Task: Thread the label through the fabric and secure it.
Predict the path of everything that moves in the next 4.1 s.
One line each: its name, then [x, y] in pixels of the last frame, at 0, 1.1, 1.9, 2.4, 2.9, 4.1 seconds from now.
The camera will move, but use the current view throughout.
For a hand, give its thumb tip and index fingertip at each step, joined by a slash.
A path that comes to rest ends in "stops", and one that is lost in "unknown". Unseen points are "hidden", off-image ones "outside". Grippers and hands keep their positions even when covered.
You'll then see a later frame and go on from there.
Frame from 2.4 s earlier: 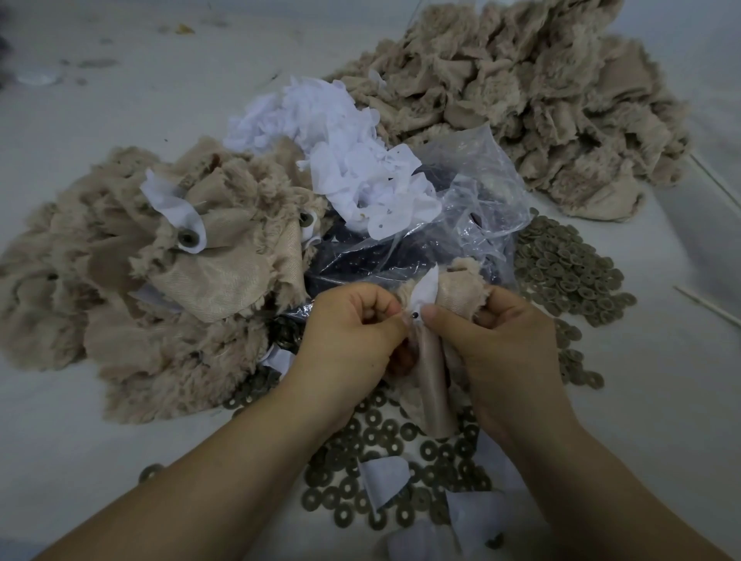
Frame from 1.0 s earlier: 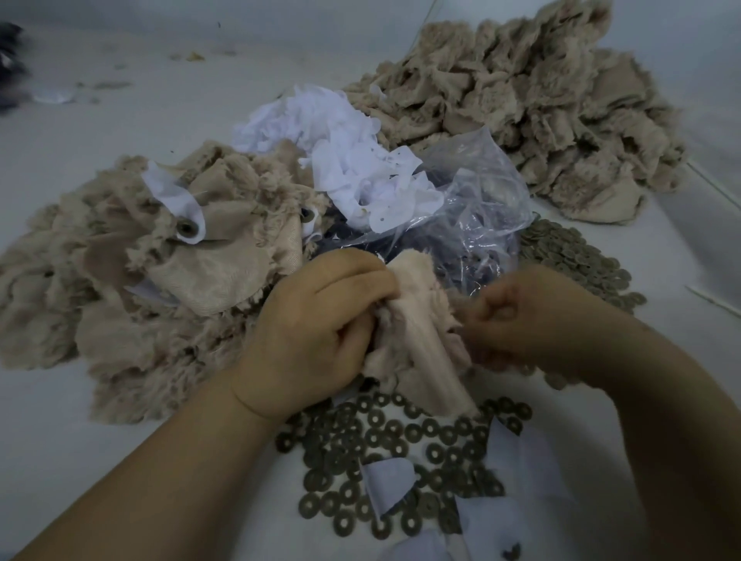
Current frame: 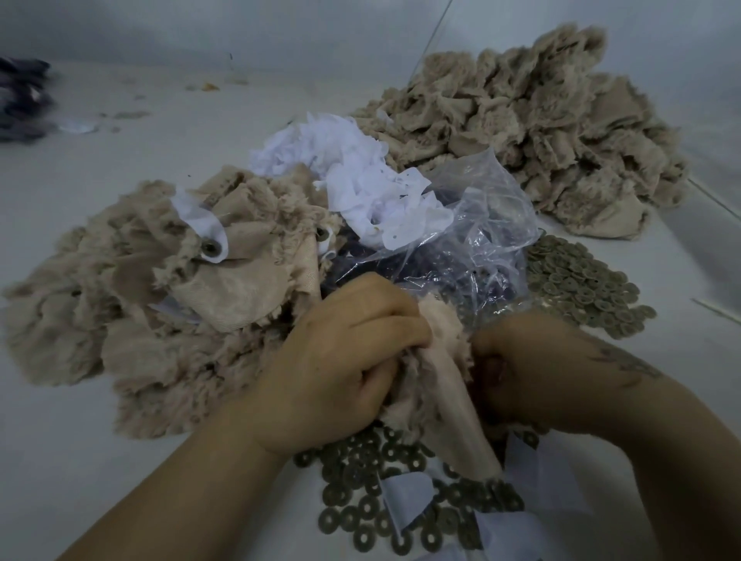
beige plush fabric piece: [438, 382] [422, 383] [431, 389] [430, 388] [425, 374] [302, 233]
left hand: [382, 325]/[417, 331] [388, 313]/[389, 306] [381, 320]/[391, 309] [376, 323]/[389, 315] [376, 314]/[389, 292] [292, 225]/[288, 206]
right hand: [469, 383]/[493, 384] [408, 315]/[402, 285] [398, 319]/[404, 307] [399, 312]/[404, 305] [411, 304]/[407, 296] [425, 270]/[418, 281]

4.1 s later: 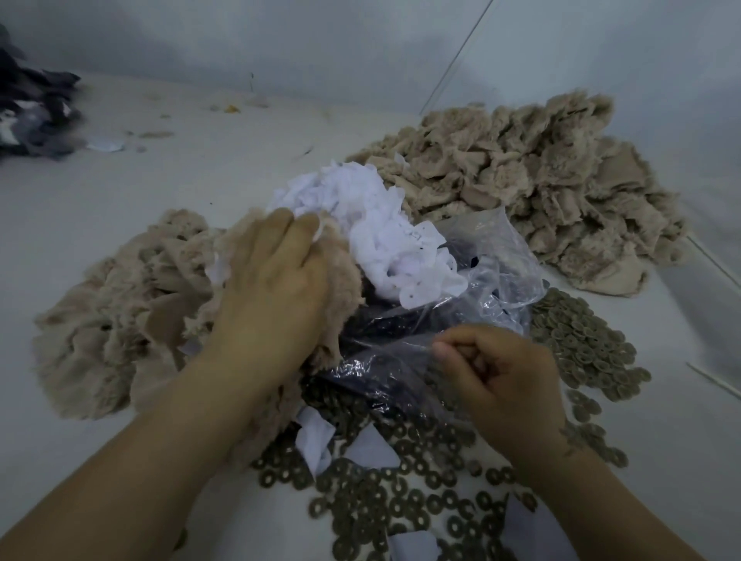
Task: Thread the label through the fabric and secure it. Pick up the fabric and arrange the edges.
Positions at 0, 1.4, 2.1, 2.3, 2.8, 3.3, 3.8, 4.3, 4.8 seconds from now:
beige plush fabric piece: [324, 289] [281, 287] stops
beige plush fabric piece: hidden [482, 217] [538, 251] [525, 306] [436, 392] [436, 396] [439, 407] [430, 370] [474, 443]
left hand: [315, 280]/[312, 262] [426, 282]/[417, 283] [409, 331]/[414, 321] [451, 337]/[449, 318] [402, 315]/[411, 341] [379, 305]/[367, 345] [420, 350]/[425, 364] [385, 378]/[420, 354] [427, 385]/[445, 307]
right hand: [440, 339]/[431, 346] [463, 228]/[471, 223] [542, 260]/[549, 253] [523, 288]/[539, 272] [455, 353]/[442, 329] [484, 329]/[450, 337] [472, 337]/[441, 351] [486, 326]/[446, 318] [454, 380]/[444, 404]

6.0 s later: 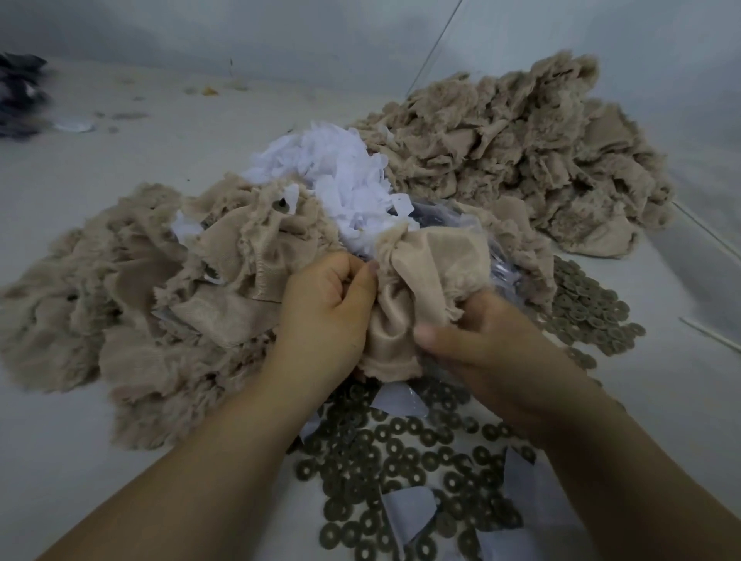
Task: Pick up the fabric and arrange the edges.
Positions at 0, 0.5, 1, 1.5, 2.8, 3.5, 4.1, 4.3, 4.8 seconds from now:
beige plush fabric piece: [419, 295] [433, 306] [439, 310] [431, 322] stops
left hand: [366, 259]/[369, 300] [380, 260]/[375, 302] [412, 287]/[405, 317] [408, 277]/[395, 325] [414, 287]/[399, 333] [411, 289]/[399, 329] [408, 285]/[398, 328] [403, 281]/[403, 321] [395, 257]/[402, 298]
right hand: [403, 338]/[395, 288] [484, 269]/[433, 265] [421, 304]/[397, 298] [424, 302]/[388, 292] [431, 297]/[388, 296] [421, 303]/[386, 296] [426, 299]/[388, 290] [428, 298]/[387, 294] [474, 283]/[425, 298]

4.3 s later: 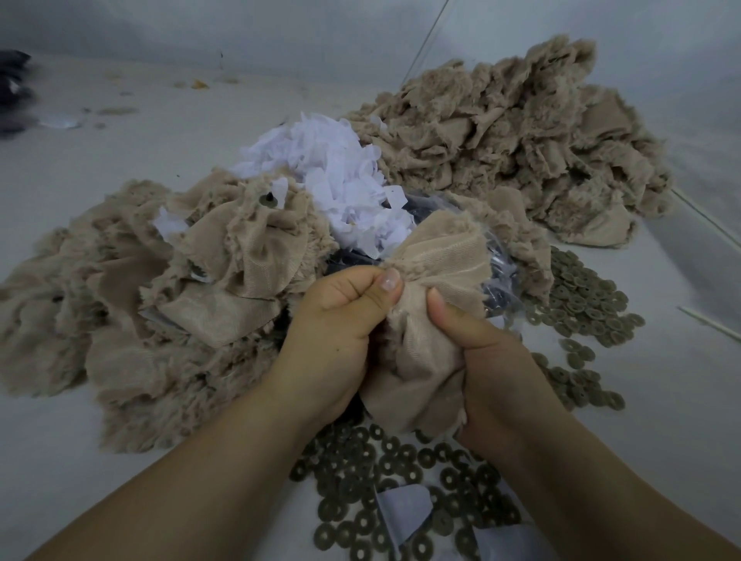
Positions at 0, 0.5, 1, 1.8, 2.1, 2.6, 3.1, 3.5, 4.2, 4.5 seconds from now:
beige plush fabric piece: [424, 318] [427, 316] [432, 315] [407, 326] [411, 327] [429, 320] [431, 313] [437, 305] [425, 316] [430, 316]
left hand: [395, 275]/[397, 317] [386, 251]/[396, 293] [392, 266]/[390, 308] [384, 260]/[389, 288] [387, 261]/[397, 292] [408, 284]/[398, 320] [412, 289]/[418, 310] [431, 305]/[397, 323] [401, 282]/[387, 322] [407, 287]/[397, 325]
right hand: [421, 293]/[380, 289] [469, 276]/[419, 293] [491, 259]/[421, 279] [431, 295]/[398, 288] [410, 300]/[382, 290] [429, 285]/[389, 287] [428, 294]/[391, 295] [410, 317]/[398, 305] [427, 289]/[390, 287] [425, 290]/[383, 288]

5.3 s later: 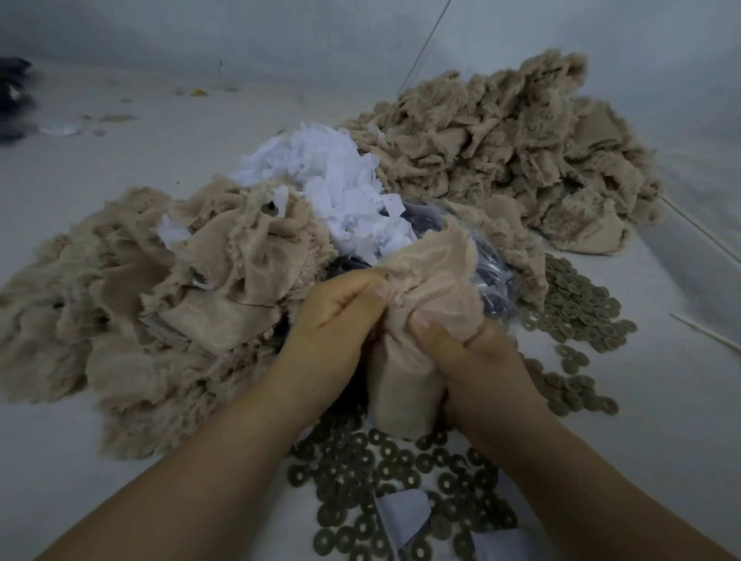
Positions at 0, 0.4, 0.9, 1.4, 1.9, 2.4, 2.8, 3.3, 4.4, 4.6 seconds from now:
beige plush fabric piece: [419, 324] [420, 336] [413, 329] [415, 334] [407, 339] [413, 339] [409, 339] [395, 332] [398, 337] [400, 337]
left hand: [394, 283]/[377, 328] [404, 298]/[393, 339] [419, 303]/[383, 301] [422, 302]/[400, 314] [400, 287]/[396, 313] [410, 300]/[403, 323] [406, 295]/[407, 319] [381, 275]/[380, 293] [392, 282]/[392, 298] [392, 283]/[392, 302]
right hand: [415, 314]/[397, 301] [427, 301]/[402, 306] [420, 318]/[403, 302] [426, 314]/[407, 309] [417, 304]/[390, 297] [417, 307]/[378, 303] [418, 309]/[380, 297] [526, 276]/[506, 271] [483, 300]/[477, 289] [491, 297]/[485, 295]

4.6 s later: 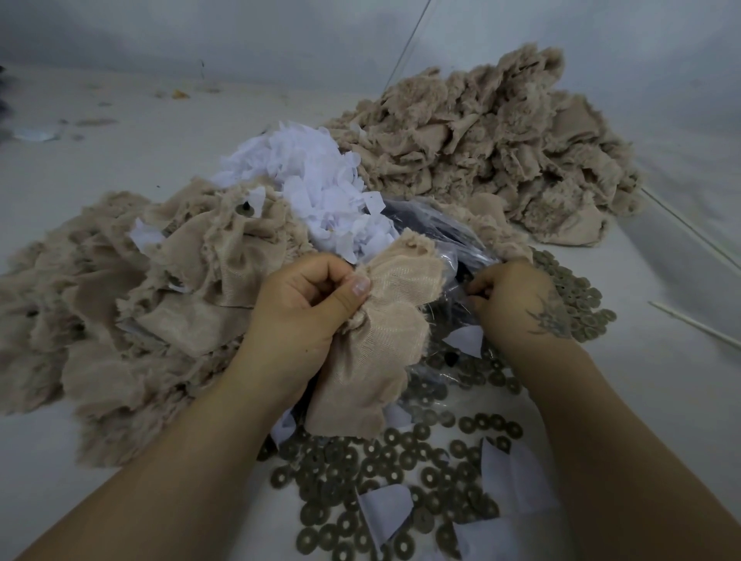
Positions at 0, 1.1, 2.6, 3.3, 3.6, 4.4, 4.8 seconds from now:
beige plush fabric piece: [377, 333] [394, 333] [394, 339] [398, 339] stops
small black plastic stud: hidden hidden [395, 305] [406, 306] [410, 306] [412, 310] [412, 313]
left hand: [369, 280]/[368, 298] [383, 292]/[378, 309] [386, 299]/[381, 310] [391, 307]/[404, 296] [393, 306]/[403, 294] [387, 317]/[406, 310] [390, 323]/[408, 315]
right hand: [474, 291]/[468, 290] [402, 309]/[392, 292] [407, 302]/[390, 293] [404, 305]/[398, 297] [404, 310]/[391, 305] [406, 319]/[399, 307] [537, 344]/[552, 339]

